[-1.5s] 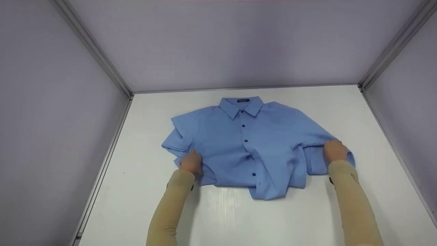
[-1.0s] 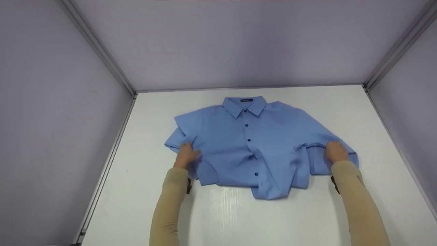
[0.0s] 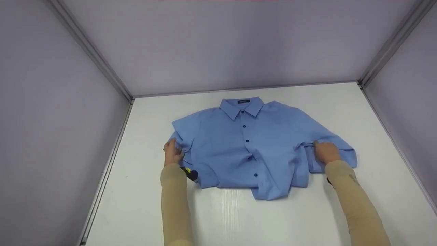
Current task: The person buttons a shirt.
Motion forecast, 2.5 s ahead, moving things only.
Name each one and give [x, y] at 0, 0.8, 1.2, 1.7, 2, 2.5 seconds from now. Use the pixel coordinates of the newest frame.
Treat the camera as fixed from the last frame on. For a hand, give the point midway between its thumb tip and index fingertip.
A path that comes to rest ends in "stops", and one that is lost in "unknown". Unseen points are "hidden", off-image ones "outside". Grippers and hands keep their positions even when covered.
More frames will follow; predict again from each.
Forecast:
left hand: [171, 140] [163, 137] [203, 135] [251, 150] [246, 157] unknown

